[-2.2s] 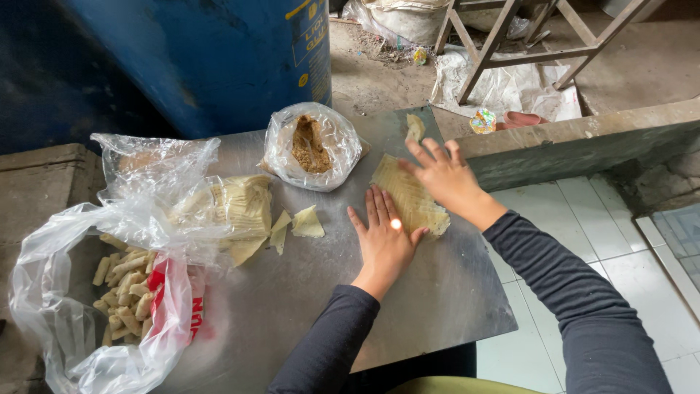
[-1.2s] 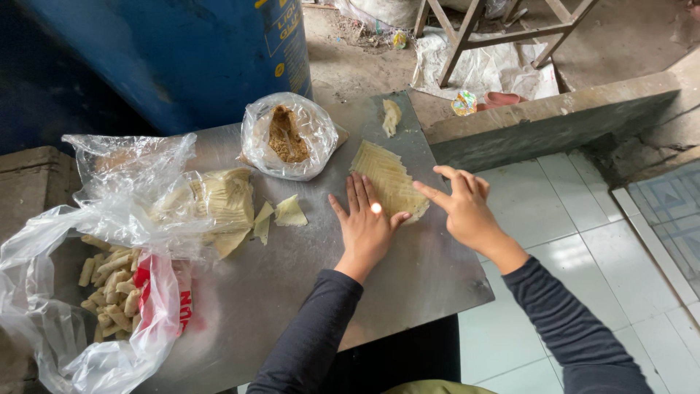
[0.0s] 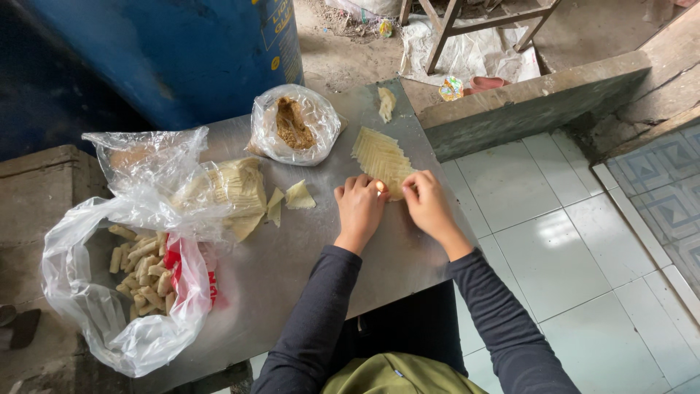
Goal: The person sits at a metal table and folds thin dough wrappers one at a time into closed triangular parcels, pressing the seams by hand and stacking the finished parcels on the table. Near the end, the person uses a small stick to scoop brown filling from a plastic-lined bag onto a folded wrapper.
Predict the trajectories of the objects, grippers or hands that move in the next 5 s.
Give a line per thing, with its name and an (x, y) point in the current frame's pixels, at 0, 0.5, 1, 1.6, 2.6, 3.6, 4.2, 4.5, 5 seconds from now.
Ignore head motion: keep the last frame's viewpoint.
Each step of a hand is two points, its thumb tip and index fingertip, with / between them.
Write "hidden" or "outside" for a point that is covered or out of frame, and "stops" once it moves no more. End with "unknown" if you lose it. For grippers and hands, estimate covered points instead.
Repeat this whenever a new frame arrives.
triangular dough wrapper: (396, 189) (392, 187) (338, 229) (346, 233) (346, 233) (346, 233) (350, 227) (350, 226) (357, 224)
narrow dough wrapper scrap: (275, 206) (275, 206) (301, 203) (334, 199) (337, 210) (342, 218) (348, 221) hidden hidden
left hand: (386, 196)/(382, 191) (344, 185)/(344, 178) (277, 193)/(279, 192) (335, 205)/(327, 187) (341, 216)/(334, 212) (336, 212)/(330, 203) (339, 228)/(334, 227) stops
right hand: (406, 187)/(408, 184) (396, 171)/(398, 169) (332, 224)/(334, 211) (344, 213)/(348, 195) (348, 212)/(343, 202) (345, 229)/(337, 203) (361, 226)/(362, 220) (363, 226)/(364, 219) (312, 143)/(313, 134)

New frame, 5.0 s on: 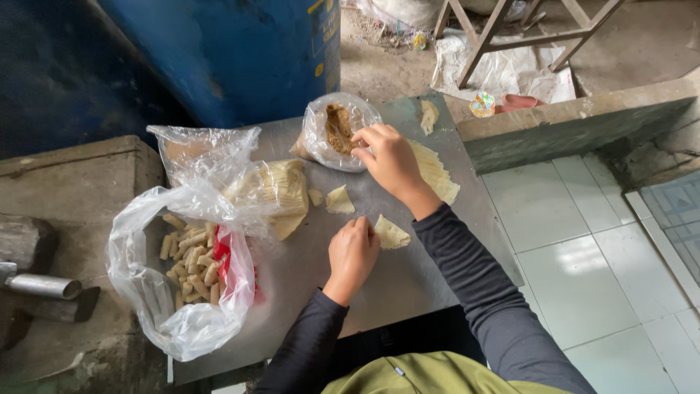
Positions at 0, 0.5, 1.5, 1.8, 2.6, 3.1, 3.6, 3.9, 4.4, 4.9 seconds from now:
small plastic spoon: hidden hidden hidden (354, 120) (398, 183) (400, 234) (401, 246) (410, 246) (409, 242) (400, 199)
left hand: (374, 235)/(368, 234) (377, 233)/(369, 225) (374, 231)/(366, 221) (375, 232)/(365, 221) (368, 236)/(363, 222) (369, 234)/(362, 222) (368, 232)/(361, 220) (369, 232)/(362, 221) (357, 226)/(363, 221) (357, 230)/(364, 221)
right hand: (356, 152)/(358, 142) (343, 154)/(342, 136) (335, 115)/(336, 115) (367, 107)/(360, 112) (436, 174)/(424, 177) (428, 236)/(419, 232) (423, 261)/(415, 255) (427, 259)/(421, 252) (428, 252)/(423, 247) (428, 209)/(419, 204)

